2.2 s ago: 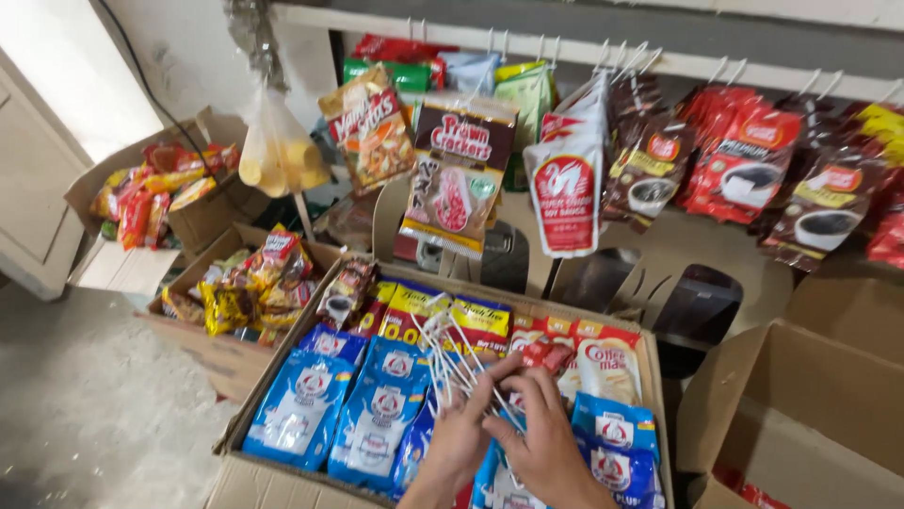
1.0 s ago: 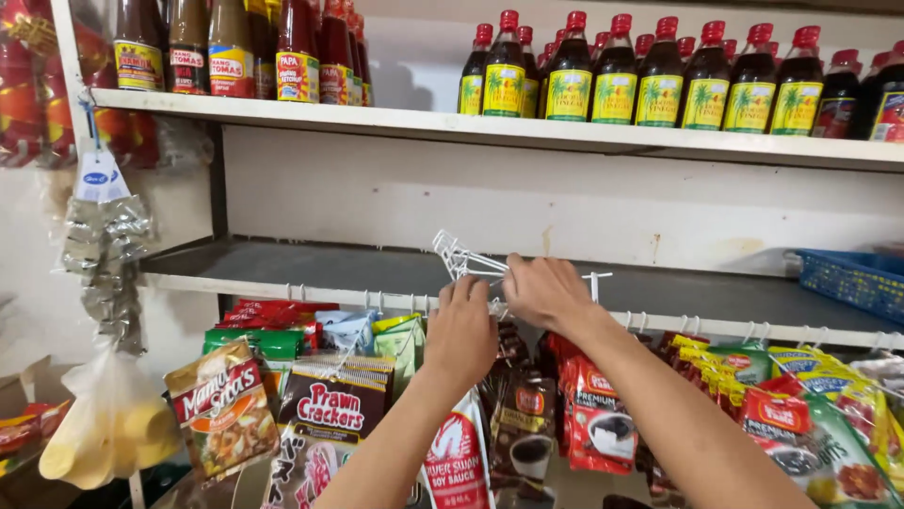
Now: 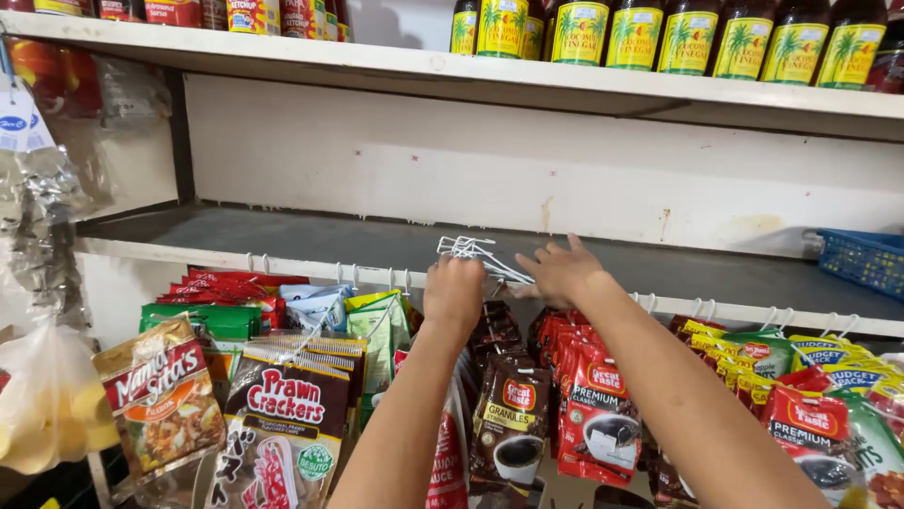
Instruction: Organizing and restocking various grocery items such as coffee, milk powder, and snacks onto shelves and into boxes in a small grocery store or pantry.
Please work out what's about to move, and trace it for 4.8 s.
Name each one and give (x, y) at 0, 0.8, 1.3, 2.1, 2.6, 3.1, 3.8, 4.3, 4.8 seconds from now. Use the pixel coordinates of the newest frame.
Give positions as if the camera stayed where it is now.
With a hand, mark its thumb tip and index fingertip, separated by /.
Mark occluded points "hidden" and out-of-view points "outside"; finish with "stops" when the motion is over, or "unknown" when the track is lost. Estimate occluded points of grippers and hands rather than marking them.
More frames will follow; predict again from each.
bunch of white wire hooks: (487, 263) (505, 281) stops
left hand: (468, 286)/(472, 282) (476, 426)/(473, 413) outside outside outside outside outside outside outside
right hand: (512, 290)/(517, 251) (619, 308)/(622, 305) outside outside outside outside outside outside outside

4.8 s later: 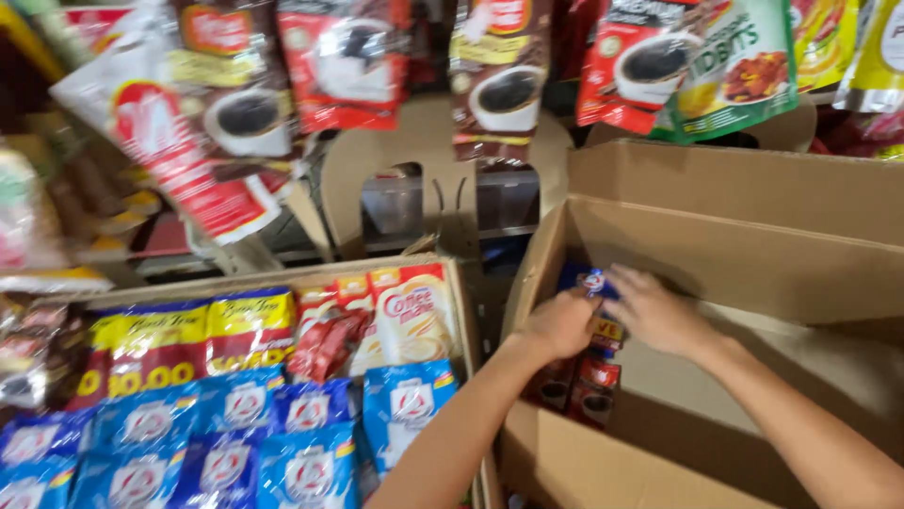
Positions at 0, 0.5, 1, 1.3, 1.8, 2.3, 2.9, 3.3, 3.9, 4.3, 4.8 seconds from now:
light blue Bear Brand milk pouch: (410, 413) (410, 413) (403, 430) (414, 415) (501, 327) (625, 299) (669, 330) (650, 337) (637, 324) (630, 322) (637, 325)
left hand: (590, 323)/(594, 307) (401, 371)/(399, 343) (365, 393)/(362, 387) (370, 404)/(365, 402) (457, 312)/(419, 292) (583, 263)/(574, 263) (629, 321)/(624, 302) (615, 356)/(621, 302) (598, 364)/(613, 312) (607, 368)/(611, 311) (614, 343)/(617, 297)
right hand: (607, 312)/(607, 276) (458, 384)/(463, 353) (423, 387)/(437, 372) (451, 380)/(461, 355) (555, 305)/(543, 298) (680, 280)/(671, 293) (726, 305)/(718, 323) (695, 322)/(690, 335) (623, 330)/(642, 288) (615, 335)/(631, 287) (638, 314)/(644, 274)

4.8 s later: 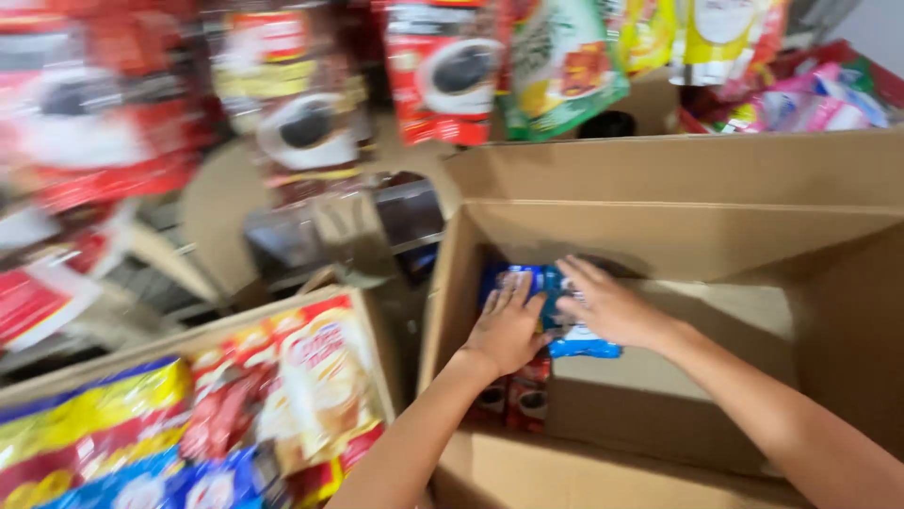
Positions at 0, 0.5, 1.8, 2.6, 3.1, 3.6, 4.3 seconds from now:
light blue Bear Brand milk pouch: outside outside outside (428, 463) (637, 323) (580, 385) (573, 399)
left hand: (544, 341)/(540, 294) (287, 433)/(280, 395) outside (353, 422)/(349, 394) (608, 304)/(564, 272) (567, 420)/(535, 350) (562, 425)/(571, 350)
right hand: (562, 308)/(562, 265) (438, 354)/(425, 326) outside (492, 351)/(473, 342) (668, 276)/(644, 275) (600, 388)/(609, 354) (579, 420)/(583, 348)

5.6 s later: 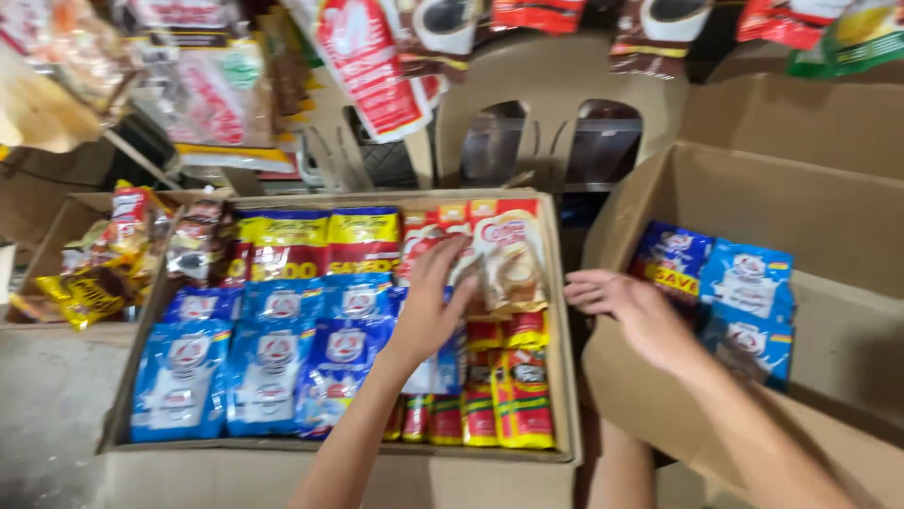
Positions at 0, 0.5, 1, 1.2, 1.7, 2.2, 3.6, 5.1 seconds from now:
dark blue Adult Plus milk pouch: (431, 356) (408, 352) (418, 363) (430, 362) (456, 339) (657, 262) (806, 329) (821, 322)
left hand: (474, 282)/(465, 241) (386, 317)/(372, 305) (394, 314)/(393, 323) (395, 320)/(398, 328) (424, 291)/(421, 291) (611, 197)/(591, 193) (733, 367)/(768, 295) (729, 286)/(733, 263)
right hand: (603, 281)/(572, 280) (449, 332)/(466, 326) (449, 334)/(466, 327) (472, 325)/(485, 339) (500, 300)/(511, 310) (713, 211)/(703, 209) (870, 309)/(863, 317) (770, 289)/(771, 269)

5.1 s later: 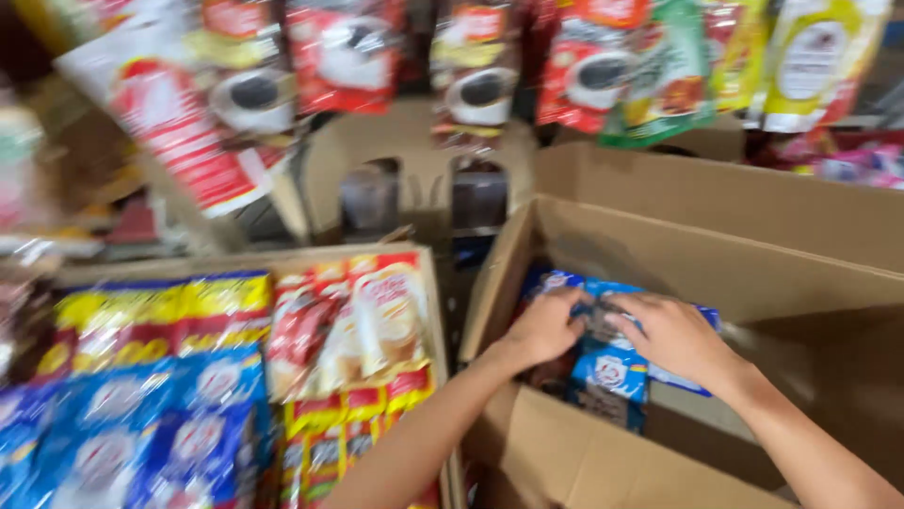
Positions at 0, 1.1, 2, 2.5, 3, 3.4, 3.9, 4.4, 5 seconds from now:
dark blue Adult Plus milk pouch with red and yellow corner: (195, 460) (181, 501) (233, 474) (449, 338) (706, 335) (706, 401) (680, 404) (682, 419) (682, 419)
left hand: (586, 322)/(587, 301) (113, 493)/(82, 499) (189, 432)/(204, 424) (417, 309)/(393, 285) (679, 319)/(645, 275) (676, 395)/(663, 340) (659, 394)/(668, 343) (641, 402)/(663, 355) (606, 360)/(598, 307)
right hand: (612, 323)/(613, 305) (215, 489)/(268, 450) (248, 457)/(283, 412) (485, 321)/(488, 301) (730, 297)/(708, 300) (721, 380)/(709, 394) (688, 399)/(687, 412) (685, 405)/(683, 341) (692, 408)/(687, 345)

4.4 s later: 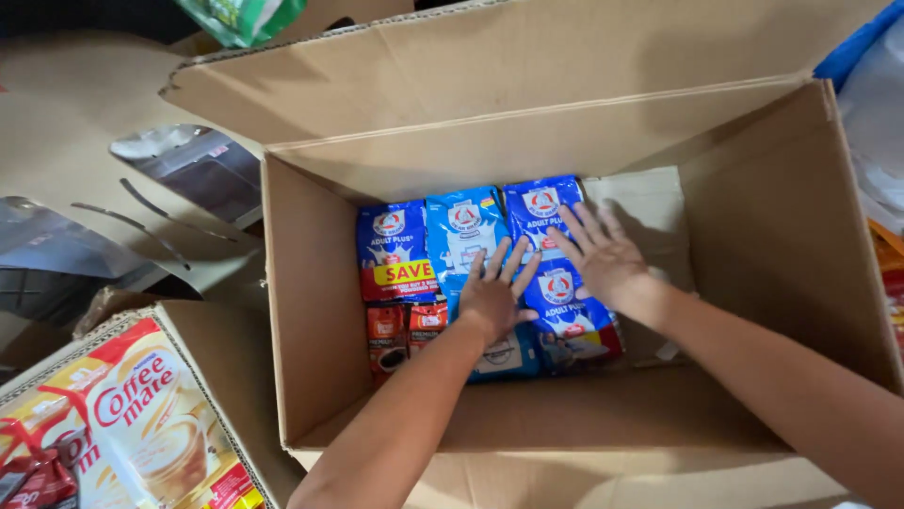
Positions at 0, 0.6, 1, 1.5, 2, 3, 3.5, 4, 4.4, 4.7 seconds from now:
light blue Bear Brand milk pouch: outside outside outside outside outside outside (153, 499) (473, 322) (603, 229) (648, 268)
left hand: (536, 317)/(538, 255) (465, 327)/(433, 260) (281, 417)/(256, 352) outside outside outside outside (336, 354)/(354, 352) (539, 219)/(514, 218) (597, 250)/(568, 218)
right hand: (577, 300)/(552, 231) (583, 306)/(557, 235) (402, 311)/(401, 263) outside outside outside outside/(189, 497) (557, 251)/(489, 268) (636, 162)/(621, 172) (662, 218)/(658, 209)

